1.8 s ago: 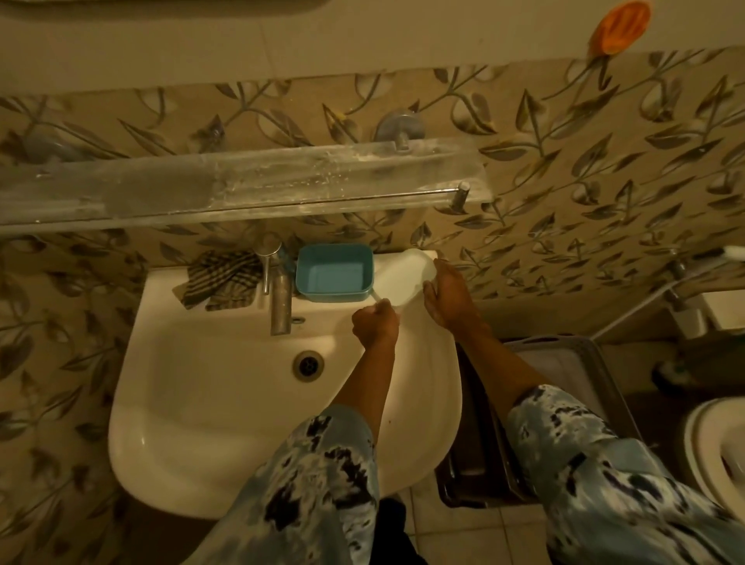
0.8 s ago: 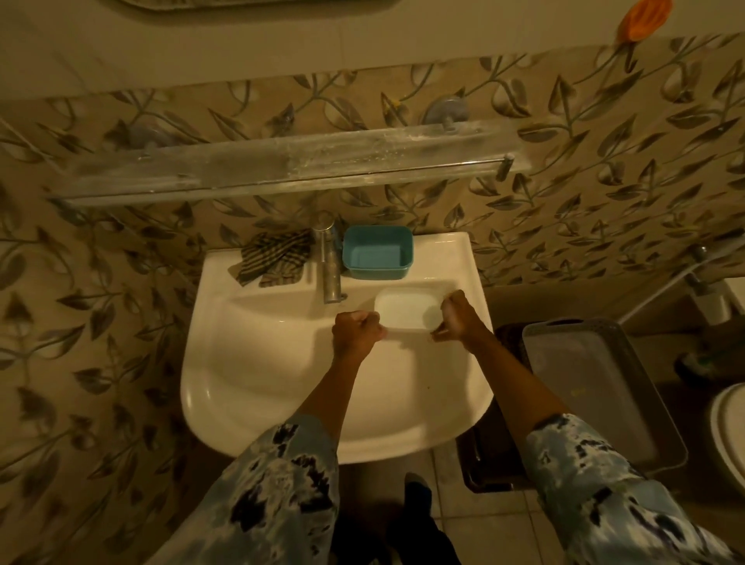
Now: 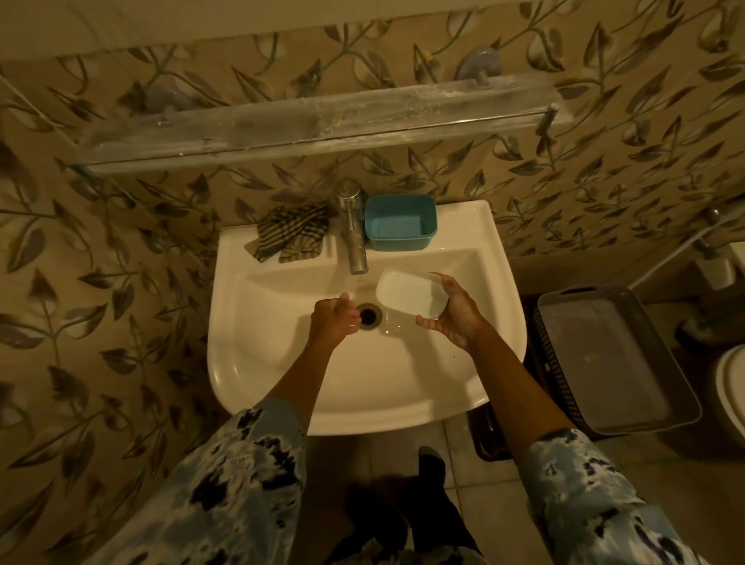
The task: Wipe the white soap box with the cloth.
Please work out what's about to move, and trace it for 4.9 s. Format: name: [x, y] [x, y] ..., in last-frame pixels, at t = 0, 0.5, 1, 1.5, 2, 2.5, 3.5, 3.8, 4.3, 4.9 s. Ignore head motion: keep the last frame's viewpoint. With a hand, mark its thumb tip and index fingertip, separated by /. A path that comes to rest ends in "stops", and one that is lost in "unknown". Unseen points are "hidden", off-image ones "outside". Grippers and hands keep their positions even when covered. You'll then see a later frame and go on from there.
white soap box with yellow label: [411, 292] [418, 280] [426, 271] [420, 254] [405, 288] [404, 275] [413, 293] [425, 305] [423, 306] [411, 306]
striped checked cloth: [291, 232] [291, 232] [291, 232] [291, 232] [291, 232] [291, 232] [291, 232] [291, 232] [295, 233] [292, 274]
left hand: [347, 296]/[358, 310] [329, 305]/[336, 304] [326, 306]/[336, 303] [335, 305]/[345, 303] [334, 314]/[343, 312] [338, 318]/[345, 318] [346, 306]/[353, 303] [308, 247]/[308, 239] [303, 239]/[294, 220] [278, 256]/[294, 252]
right hand: [436, 279]/[422, 279] [443, 264]/[434, 259] [448, 261]/[448, 249] [439, 249]/[435, 229] [418, 289]/[413, 272] [411, 286]/[410, 267] [437, 280]/[431, 268] [456, 298]/[442, 297] [445, 298]/[422, 300] [432, 302]/[402, 295]

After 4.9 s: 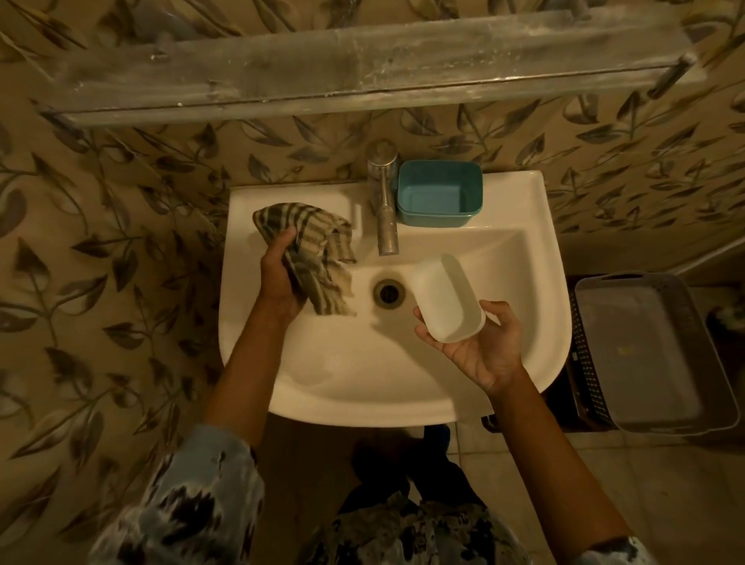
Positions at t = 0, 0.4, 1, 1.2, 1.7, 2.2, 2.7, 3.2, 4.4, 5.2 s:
white soap box with yellow label: [447, 298] [435, 318] [456, 326] [460, 326] [459, 331] [450, 332] [462, 314] [466, 309] [476, 317] [497, 292]
striped checked cloth: [312, 252] [397, 309] [456, 338] [457, 335] [429, 339] [454, 370] [452, 360] [457, 329] [465, 347] [466, 328]
left hand: [297, 230]/[316, 226] [401, 285]/[397, 267] [447, 368]/[479, 325] [439, 362]/[482, 320] [425, 352]/[449, 307] [431, 390]/[460, 364] [452, 336]/[467, 332] [457, 317]/[465, 296] [448, 374]/[477, 333] [447, 342]/[484, 309]
right hand: [473, 297]/[437, 285] [459, 313]/[420, 305] [475, 308]/[430, 317] [478, 305]/[438, 309] [469, 308]/[436, 311] [465, 308]/[440, 314] [474, 304]/[466, 275] [474, 305]/[461, 279] [485, 293]/[466, 277] [550, 276]/[478, 271]

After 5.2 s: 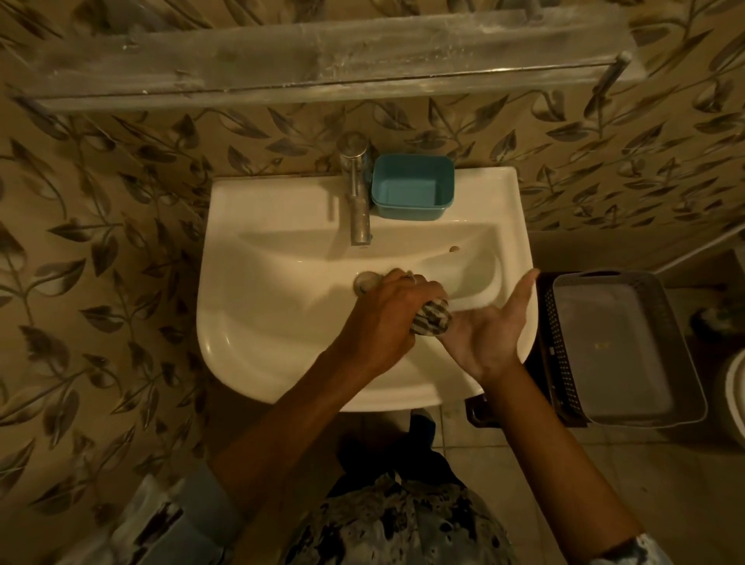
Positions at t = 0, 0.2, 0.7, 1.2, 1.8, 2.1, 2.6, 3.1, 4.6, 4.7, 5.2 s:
white soap box with yellow label: [459, 281] [453, 289] [446, 296] [439, 289] [450, 283] [435, 292] [427, 312] [440, 320] [428, 313] [436, 306] [430, 309]
striped checked cloth: [426, 315] [418, 314] [447, 361] [446, 331] [435, 331] [431, 342] [403, 269] [426, 280] [410, 342] [402, 324] [409, 330]
left hand: [409, 327]/[443, 296] [399, 329]/[436, 305] [459, 319]/[468, 317] [446, 291]/[449, 287] [405, 351]/[452, 317] [415, 365]/[449, 332] [380, 235]/[392, 230] [423, 322]/[437, 282] [400, 338]/[421, 316] [374, 311]/[399, 290] [419, 353]/[417, 306]
right hand: [506, 266]/[443, 261] [498, 251]/[438, 256] [463, 284]/[442, 267] [452, 321]/[446, 301] [473, 264]/[428, 264] [465, 272]/[414, 280] [456, 283]/[419, 271] [453, 291]/[414, 284] [450, 289]/[427, 270] [452, 285]/[428, 271] [441, 278]/[434, 277]

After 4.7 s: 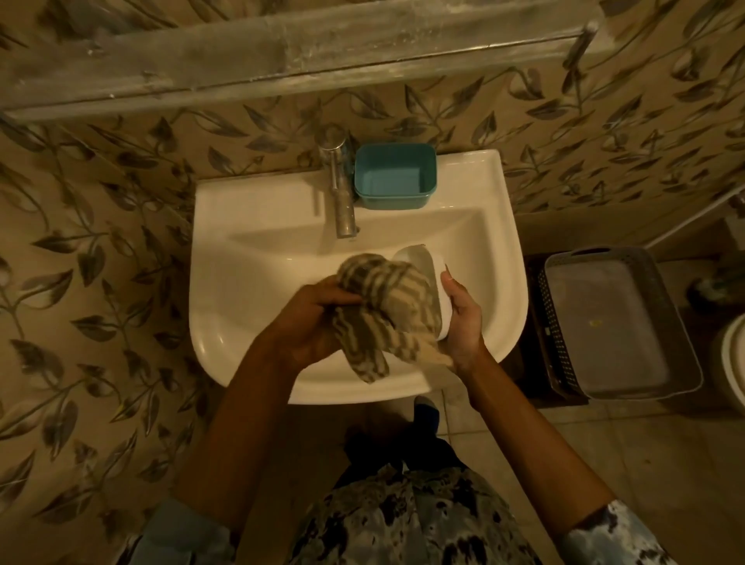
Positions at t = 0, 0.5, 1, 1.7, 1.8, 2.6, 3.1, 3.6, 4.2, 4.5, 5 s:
white soap box with yellow label: [424, 292] [418, 296] [418, 319] [404, 311] [414, 302] [424, 307] [420, 296] [398, 301] [407, 306] [404, 316] [412, 305]
striped checked cloth: [389, 312] [394, 317] [398, 285] [375, 271] [382, 270] [397, 292] [358, 328] [352, 314] [358, 345] [351, 300] [370, 328]
left hand: [360, 301]/[384, 279] [405, 339]/[400, 293] [407, 278]/[397, 239] [374, 263]/[368, 231] [388, 275]/[379, 240] [403, 304]/[390, 269] [331, 299]/[358, 293] [369, 294]/[355, 277] [369, 339]/[352, 303] [349, 287]/[355, 261] [376, 322]/[358, 281]
right hand: [438, 270]/[415, 258] [426, 264]/[421, 264] [416, 287]/[409, 279] [400, 283]/[406, 267] [409, 273]/[419, 261] [420, 279]/[436, 268] [426, 267]/[436, 249] [414, 277]/[417, 267] [421, 283]/[429, 270] [412, 292]/[419, 275] [425, 287]/[435, 276]

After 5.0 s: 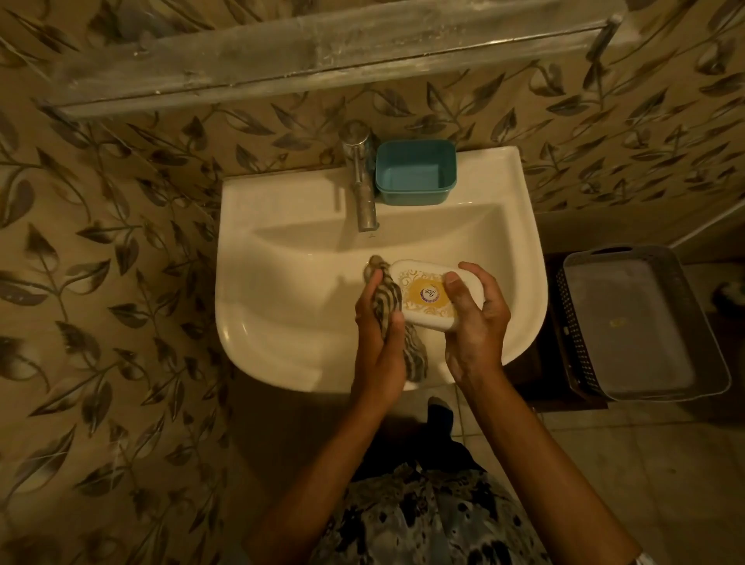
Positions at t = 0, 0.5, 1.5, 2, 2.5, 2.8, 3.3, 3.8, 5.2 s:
white soap box with yellow label: [433, 295] [453, 299] [437, 307] [432, 295] [437, 309] [443, 304] [434, 316] [445, 311] [436, 357]
striped checked cloth: [392, 315] [407, 320] [393, 309] [393, 324] [397, 291] [413, 286] [402, 275] [414, 330] [397, 314]
left hand: [399, 308]/[381, 270] [422, 328]/[407, 284] [406, 302]/[394, 265] [406, 305]/[389, 278] [410, 293]/[393, 254] [428, 289]/[413, 249] [407, 280]/[397, 242] [429, 339]/[407, 294] [401, 311]/[419, 289]
right hand: [446, 277]/[456, 266] [466, 280]/[478, 273] [440, 287]/[451, 270] [442, 280]/[444, 265] [437, 288]/[436, 256] [445, 280]/[448, 252] [436, 293]/[438, 264] [448, 289]/[461, 265] [429, 327]/[420, 309]

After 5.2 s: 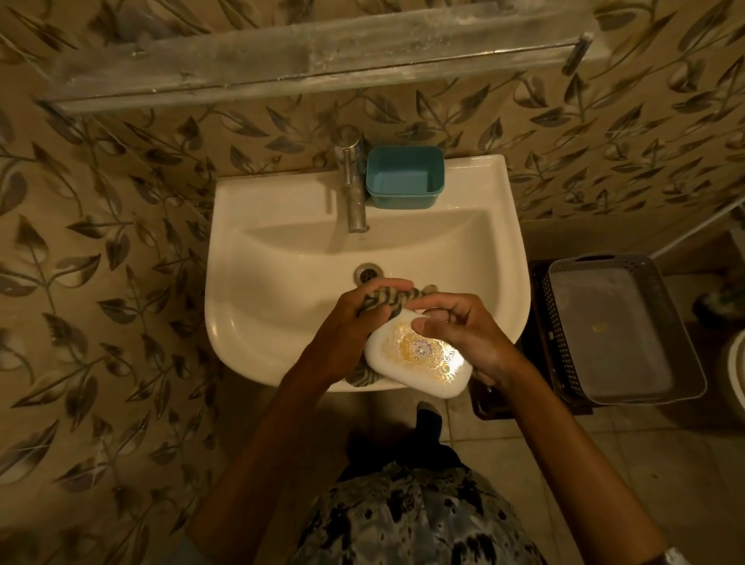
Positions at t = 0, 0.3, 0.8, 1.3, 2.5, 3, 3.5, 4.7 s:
white soap box with yellow label: [419, 353] [435, 326] [420, 352] [464, 268] [437, 280] [438, 292] hidden hidden
striped checked cloth: [382, 310] [383, 300] [388, 301] [408, 357] [438, 296] [429, 254] [437, 293] [426, 272]
left hand: [386, 306]/[405, 287] [389, 300]/[397, 275] [392, 306]/[420, 286] [397, 333]/[398, 293] [457, 336]/[477, 293] [437, 268]/[436, 229] [467, 297]/[481, 258] [453, 271]/[467, 236]
right hand: [413, 324]/[405, 306] [433, 299]/[438, 287] [414, 327]/[412, 310] [480, 251]/[467, 246] [465, 276]/[426, 276] [449, 262]/[411, 256] unknown

